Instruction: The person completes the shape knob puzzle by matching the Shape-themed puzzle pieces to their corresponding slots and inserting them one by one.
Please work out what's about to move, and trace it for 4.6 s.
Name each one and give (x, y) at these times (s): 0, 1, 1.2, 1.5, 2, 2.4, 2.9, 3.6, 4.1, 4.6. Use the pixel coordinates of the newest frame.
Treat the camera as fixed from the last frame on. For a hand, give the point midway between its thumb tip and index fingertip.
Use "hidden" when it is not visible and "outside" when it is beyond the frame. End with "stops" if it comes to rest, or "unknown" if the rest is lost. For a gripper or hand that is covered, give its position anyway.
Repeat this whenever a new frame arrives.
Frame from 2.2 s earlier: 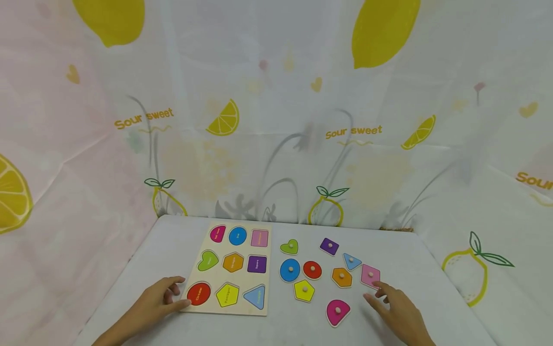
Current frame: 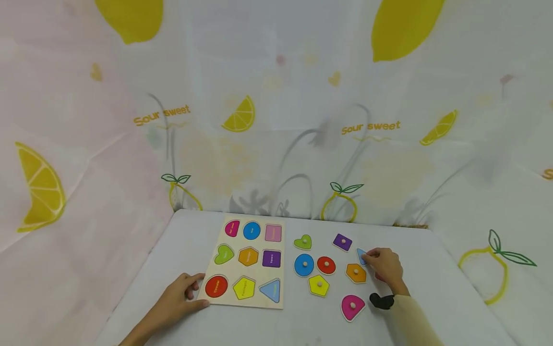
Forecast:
light blue triangle puzzle piece: (363, 256) (343, 261) (337, 262) (328, 263) (313, 267) (305, 269) (293, 272) (273, 280) (269, 289) (270, 291)
right hand: (362, 259) (340, 262) (336, 264) (327, 266) (313, 267) (303, 270) (290, 274) (270, 280) (265, 288) (266, 291)

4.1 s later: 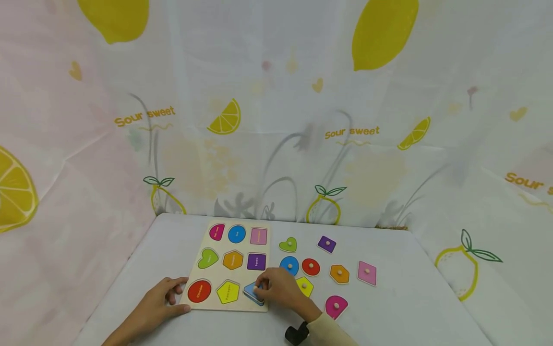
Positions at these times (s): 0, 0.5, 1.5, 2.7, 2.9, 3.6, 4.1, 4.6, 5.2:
yellow pentagon puzzle piece: (305, 286) (305, 286) (305, 286) (305, 286) (305, 286) (303, 288) (304, 287) (299, 285) (293, 289)
right hand: (250, 292) (250, 295) (257, 288) (298, 278) (299, 282) (299, 288) (300, 286) (295, 285) (287, 286)

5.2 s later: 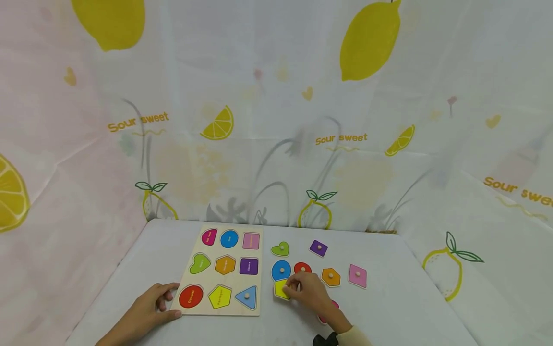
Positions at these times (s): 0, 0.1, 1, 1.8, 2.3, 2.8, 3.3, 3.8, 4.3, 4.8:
yellow pentagon puzzle piece: (283, 289) (281, 289) (261, 288) (241, 295) (230, 296) (223, 298) stops
right hand: (279, 290) (277, 289) (257, 288) (237, 294) (226, 296) (219, 298) (216, 298) (215, 298) (222, 295) (258, 276)

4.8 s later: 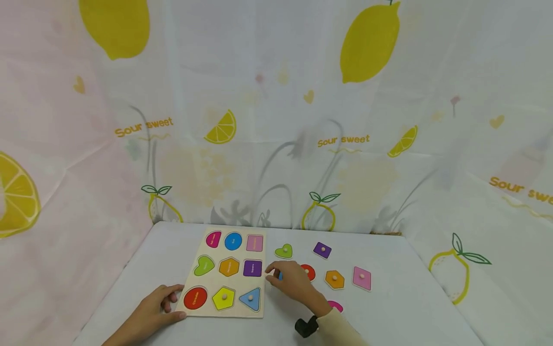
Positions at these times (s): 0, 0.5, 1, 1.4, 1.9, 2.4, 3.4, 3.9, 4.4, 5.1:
red circle puzzle piece: (308, 272) (308, 272) (308, 272) (308, 272) (308, 272) (305, 273) (304, 273) (294, 273) (284, 274) (264, 278)
right hand: (261, 278) (297, 270) (308, 272) (309, 275) (306, 278) (303, 277) (301, 275) (291, 274) (279, 275) (259, 279)

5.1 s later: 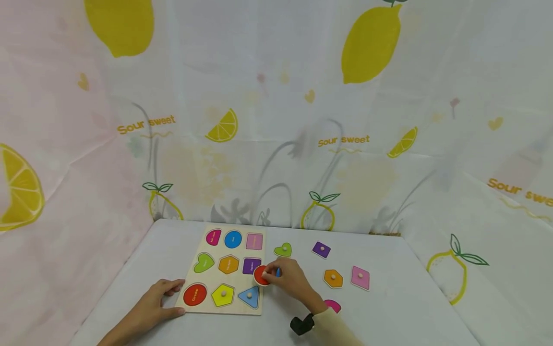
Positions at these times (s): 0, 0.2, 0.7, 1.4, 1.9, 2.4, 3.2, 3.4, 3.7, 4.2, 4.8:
red circle puzzle piece: (263, 276) (256, 277) (241, 282) (220, 290) (208, 293) (197, 294) stops
right hand: (258, 277) (251, 279) (237, 284) (216, 291) (204, 294) (193, 296) (188, 297) (190, 296) (188, 296) (188, 296) (217, 282)

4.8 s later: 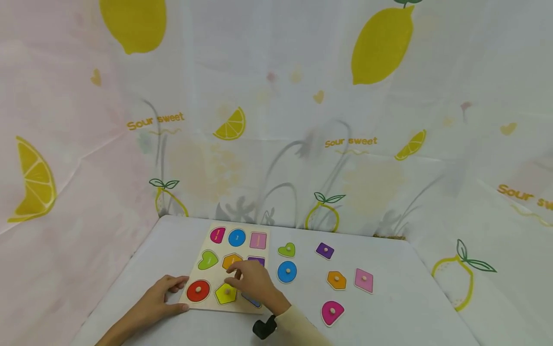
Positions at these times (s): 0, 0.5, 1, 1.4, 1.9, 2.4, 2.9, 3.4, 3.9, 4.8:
purple square puzzle piece: (325, 251) (325, 251) (325, 251) (325, 251) (325, 251) (325, 249) (325, 250) (325, 250) (325, 250) (306, 254)
right hand: (221, 279) (258, 275) (292, 273) (305, 266) (314, 258) (315, 253) (321, 251) (322, 251) (322, 253) (304, 256)

